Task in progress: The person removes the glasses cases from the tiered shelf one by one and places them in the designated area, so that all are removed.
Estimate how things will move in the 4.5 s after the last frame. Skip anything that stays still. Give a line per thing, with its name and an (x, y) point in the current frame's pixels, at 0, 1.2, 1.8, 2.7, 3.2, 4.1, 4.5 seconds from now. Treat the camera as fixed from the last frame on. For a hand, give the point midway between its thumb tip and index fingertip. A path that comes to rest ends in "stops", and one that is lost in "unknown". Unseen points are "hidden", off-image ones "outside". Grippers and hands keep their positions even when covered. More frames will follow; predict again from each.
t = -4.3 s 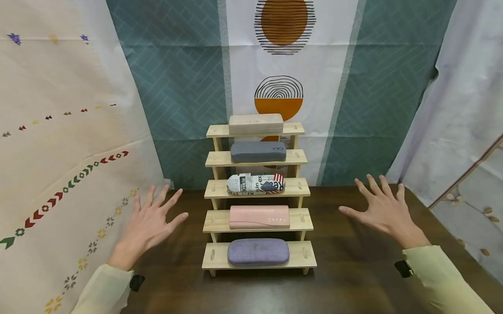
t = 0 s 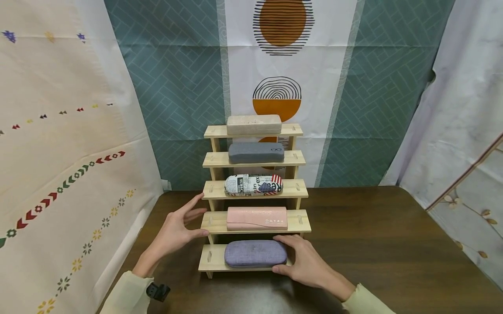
purple fabric glasses case: (255, 253) (256, 253) (257, 254) (259, 255) (265, 257) (291, 239) (319, 221)
right hand: (270, 254) (269, 255) (267, 255) (267, 256) (272, 257) (302, 238) (333, 222)

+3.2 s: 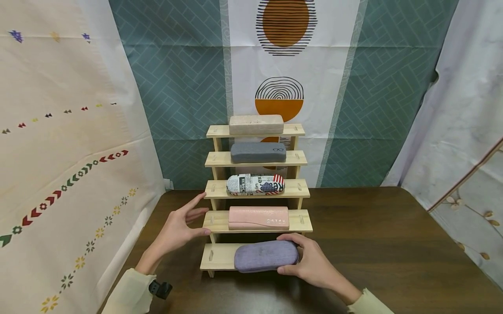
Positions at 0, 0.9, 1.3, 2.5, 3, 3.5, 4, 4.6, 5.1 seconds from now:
purple fabric glasses case: (266, 256) (293, 238) (321, 221) (358, 205) (355, 206) (349, 206) (345, 204) (340, 202) (340, 203)
right hand: (274, 256) (304, 237) (334, 222) (370, 206) (364, 207) (358, 207) (354, 203) (348, 201) (346, 202)

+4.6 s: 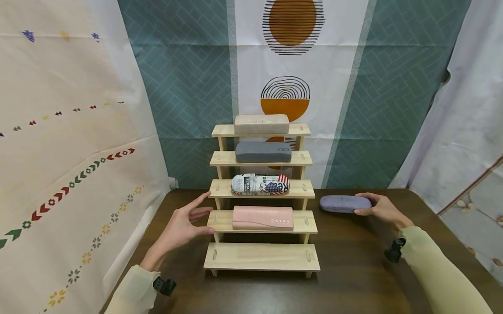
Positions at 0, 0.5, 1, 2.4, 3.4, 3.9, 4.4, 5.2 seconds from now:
right hand: (354, 203) (352, 204) (353, 203) (352, 205) (353, 204) (361, 205) (351, 203) (301, 223)

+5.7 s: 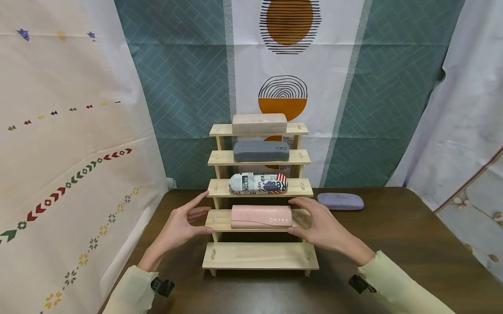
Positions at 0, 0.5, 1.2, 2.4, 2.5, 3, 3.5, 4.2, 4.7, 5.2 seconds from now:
pink glasses case: (262, 216) (262, 216) (262, 217) (264, 218) (264, 219) (264, 219) (264, 219) (264, 219) (266, 219) (274, 219)
right hand: (285, 216) (277, 216) (275, 217) (277, 219) (276, 219) (276, 220) (276, 219) (277, 219) (279, 218) (287, 218)

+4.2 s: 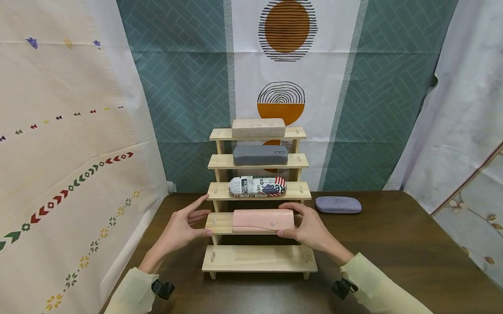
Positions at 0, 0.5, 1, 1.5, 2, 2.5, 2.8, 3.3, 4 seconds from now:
pink glasses case: (263, 221) (265, 221) (273, 221) (292, 219) (312, 218) (347, 216) (361, 218) (358, 223) (349, 223)
right hand: (276, 221) (278, 220) (286, 220) (305, 218) (327, 216) (363, 216) (376, 218) (371, 222) (360, 221)

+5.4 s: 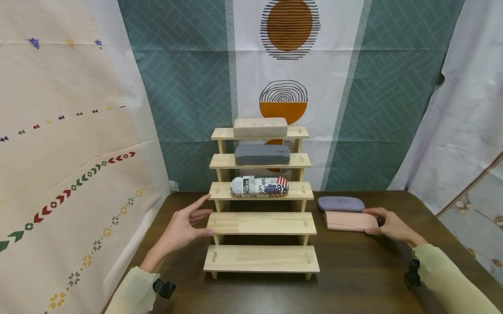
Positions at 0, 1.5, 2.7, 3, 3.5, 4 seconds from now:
pink glasses case: (351, 222) (350, 221) (338, 224) stops
right hand: (362, 222) (362, 221) (331, 204) (305, 195) (280, 189) (273, 186)

